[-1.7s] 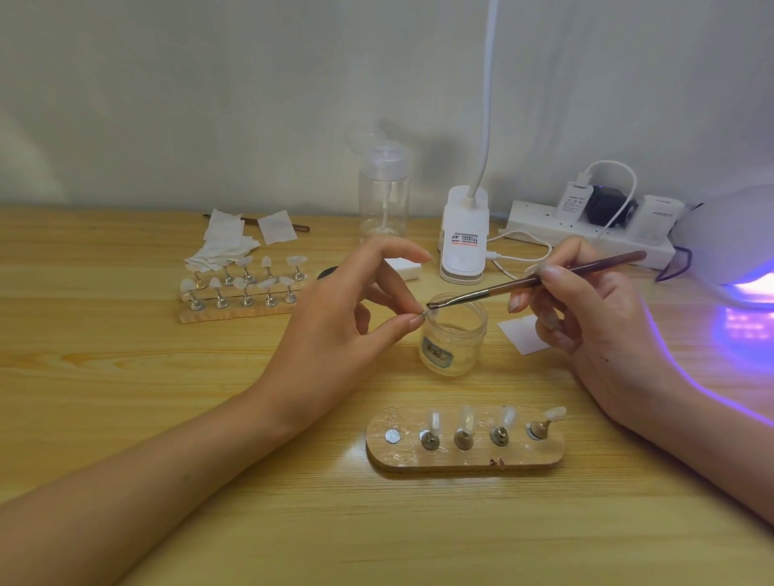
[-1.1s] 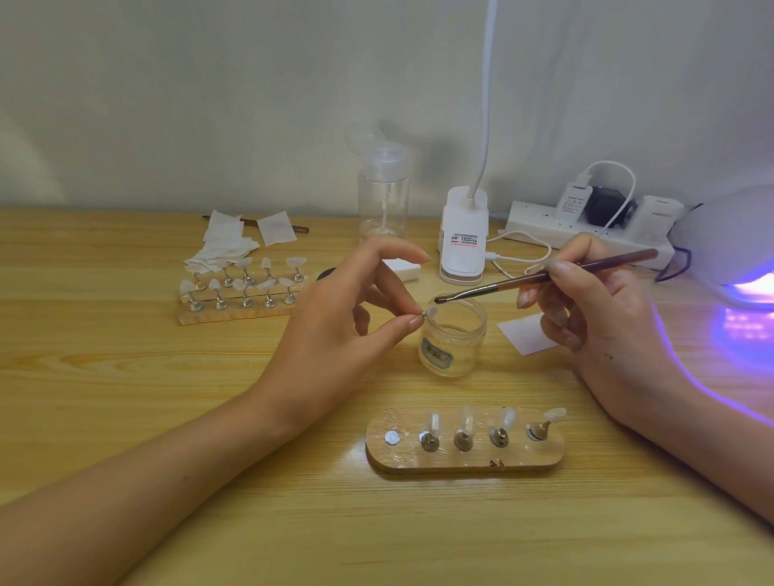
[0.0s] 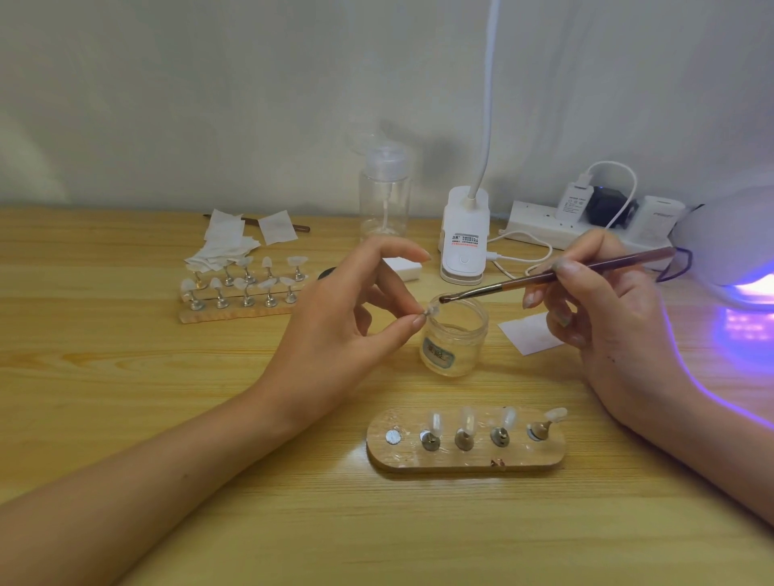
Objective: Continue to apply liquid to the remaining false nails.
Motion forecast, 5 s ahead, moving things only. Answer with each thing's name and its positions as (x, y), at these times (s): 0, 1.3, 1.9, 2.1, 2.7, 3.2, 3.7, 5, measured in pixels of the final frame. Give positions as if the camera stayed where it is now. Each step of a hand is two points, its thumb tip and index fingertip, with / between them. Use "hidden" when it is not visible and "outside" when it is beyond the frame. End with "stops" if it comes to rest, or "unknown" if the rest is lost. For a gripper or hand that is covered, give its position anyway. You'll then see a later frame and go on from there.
brown-handled nail brush: (556, 275) (594, 269) (629, 275) (627, 267) (541, 280) (546, 273) (537, 277) (553, 274)
right hand: (554, 259)/(567, 274) (590, 256)/(605, 270) (607, 269)/(612, 267) (611, 263)/(620, 257) (545, 250)/(563, 279) (550, 246)/(568, 276) (539, 249)/(555, 275) (560, 248)/(578, 273)

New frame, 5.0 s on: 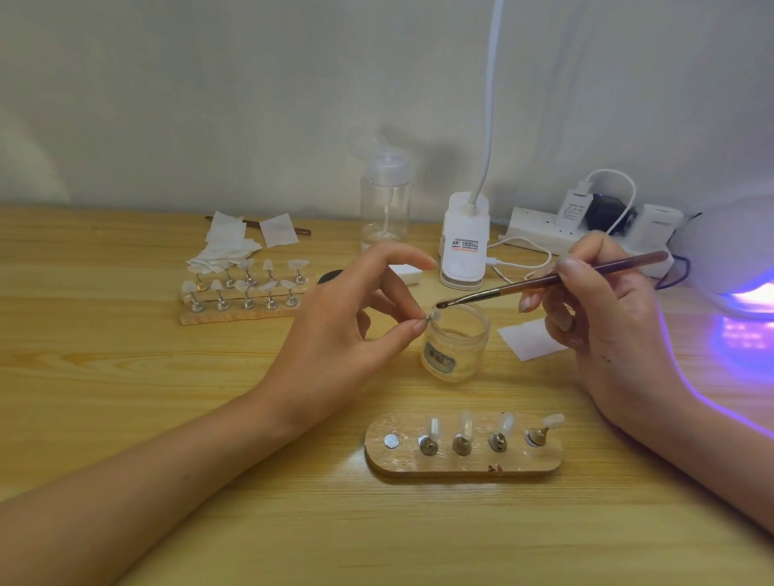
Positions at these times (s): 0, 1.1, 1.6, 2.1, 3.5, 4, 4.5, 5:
right hand: (559, 255)/(576, 280) (555, 265)/(570, 286) (565, 260)/(580, 281) (554, 261)/(572, 286) (556, 263)/(572, 286) (558, 253)/(576, 283) (550, 262)/(561, 286) (550, 265)/(561, 286)

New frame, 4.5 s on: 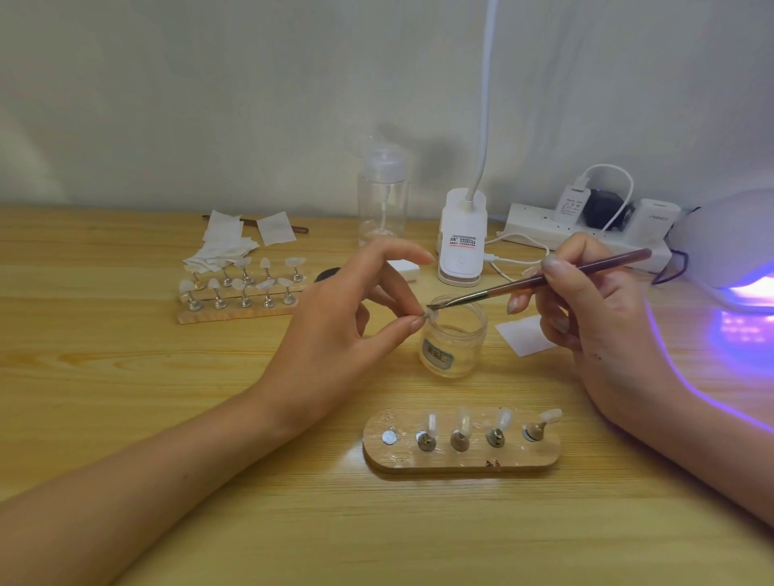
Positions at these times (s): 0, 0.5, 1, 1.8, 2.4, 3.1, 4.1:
brown-handled nail brush: (541, 280) (546, 281) (546, 282) (548, 283) (551, 283) (557, 281) (551, 289)

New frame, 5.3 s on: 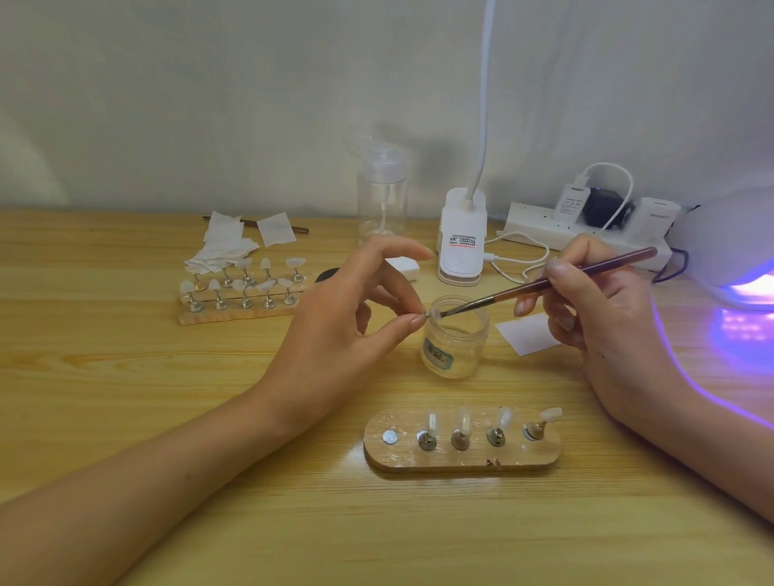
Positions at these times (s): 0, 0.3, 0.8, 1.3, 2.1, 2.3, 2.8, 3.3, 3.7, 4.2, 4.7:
false nail on metal stand: (429, 314) (429, 314) (429, 314) (429, 313) (379, 172) (375, 301) (393, 422) stops
left hand: (424, 310)/(427, 251) (424, 311)/(427, 252) (425, 313)/(429, 252) (425, 314)/(428, 254) (392, 192)/(332, 79) (394, 306)/(351, 159) (412, 444)/(400, 293) (419, 476)/(424, 316) (434, 446)/(444, 315) (428, 437)/(475, 331) (456, 422)/(518, 396)
right hand: (546, 258)/(563, 282) (545, 256)/(562, 281) (552, 257)/(565, 280) (561, 251)/(578, 278) (560, 257)/(575, 277) (563, 253)/(574, 276) (561, 251)/(576, 273) (560, 250)/(570, 274) (555, 252)/(568, 275) (559, 250)/(568, 274) (568, 251)/(563, 272)

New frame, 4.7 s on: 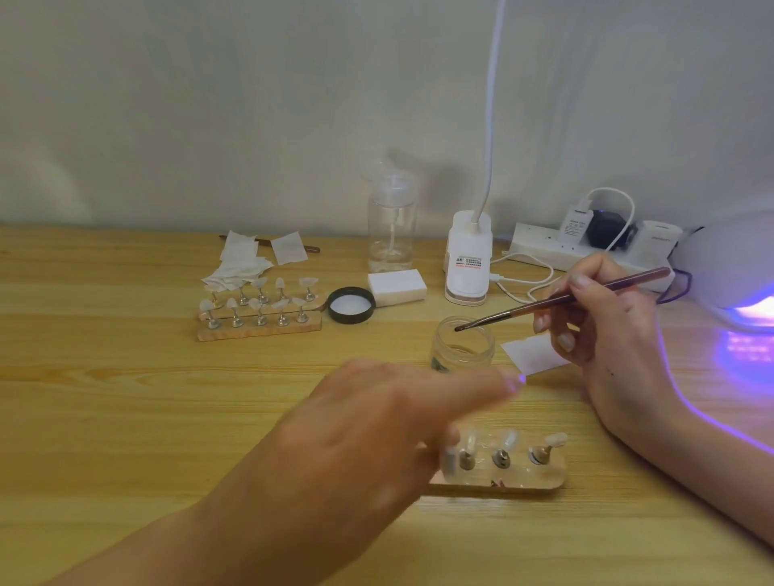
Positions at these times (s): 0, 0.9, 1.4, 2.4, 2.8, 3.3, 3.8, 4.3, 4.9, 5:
brown-handled nail brush: (564, 300) (529, 306) (536, 301) (527, 305) (524, 307) (532, 307) (533, 301) (527, 306) (539, 302) (531, 306)
false nail on metal stand: (445, 460) (405, 337) (420, 331) stops
left hand: (462, 441)/(521, 418) (410, 342)/(404, 286) (422, 335)/(411, 274) (423, 336)/(418, 274) (422, 335)/(419, 274) (421, 330)/(418, 274) (421, 330)/(415, 267) (421, 328)/(413, 264) (427, 337)/(410, 260) (432, 340)/(413, 264)
right hand: (570, 275)/(565, 296) (531, 286)/(514, 278) (547, 283)/(550, 300) (536, 278)/(552, 302) (535, 281)/(551, 304) (537, 284)/(548, 304) (542, 276)/(556, 301) (533, 279)/(547, 302) (547, 278)/(562, 301) (538, 281)/(555, 303)

